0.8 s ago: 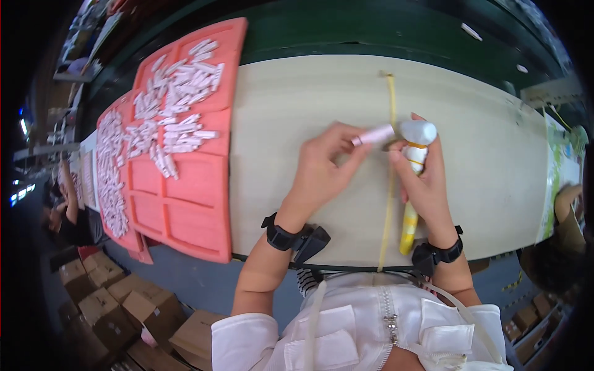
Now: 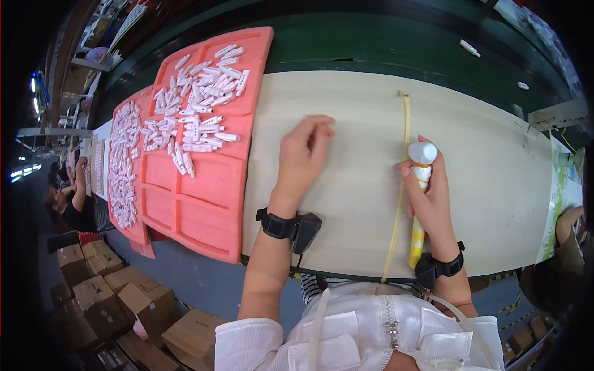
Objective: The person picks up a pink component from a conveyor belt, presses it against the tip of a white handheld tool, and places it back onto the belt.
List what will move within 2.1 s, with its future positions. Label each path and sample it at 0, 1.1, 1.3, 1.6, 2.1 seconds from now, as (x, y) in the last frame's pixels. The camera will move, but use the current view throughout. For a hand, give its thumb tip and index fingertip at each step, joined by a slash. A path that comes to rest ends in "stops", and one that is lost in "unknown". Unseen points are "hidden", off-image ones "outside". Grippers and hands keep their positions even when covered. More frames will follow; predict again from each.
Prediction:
small pink component: (470, 48) (454, 44) (452, 52) (445, 71) (394, 151)
left hand: (316, 125)/(322, 116) (446, 49)/(449, 30) (441, 45)/(443, 35) (417, 80)/(414, 66) (384, 165)/(384, 157)
right hand: (408, 168)/(420, 140) (416, 164)/(428, 137) (414, 164)/(426, 136) (416, 166)/(426, 138) (404, 175)/(408, 146)

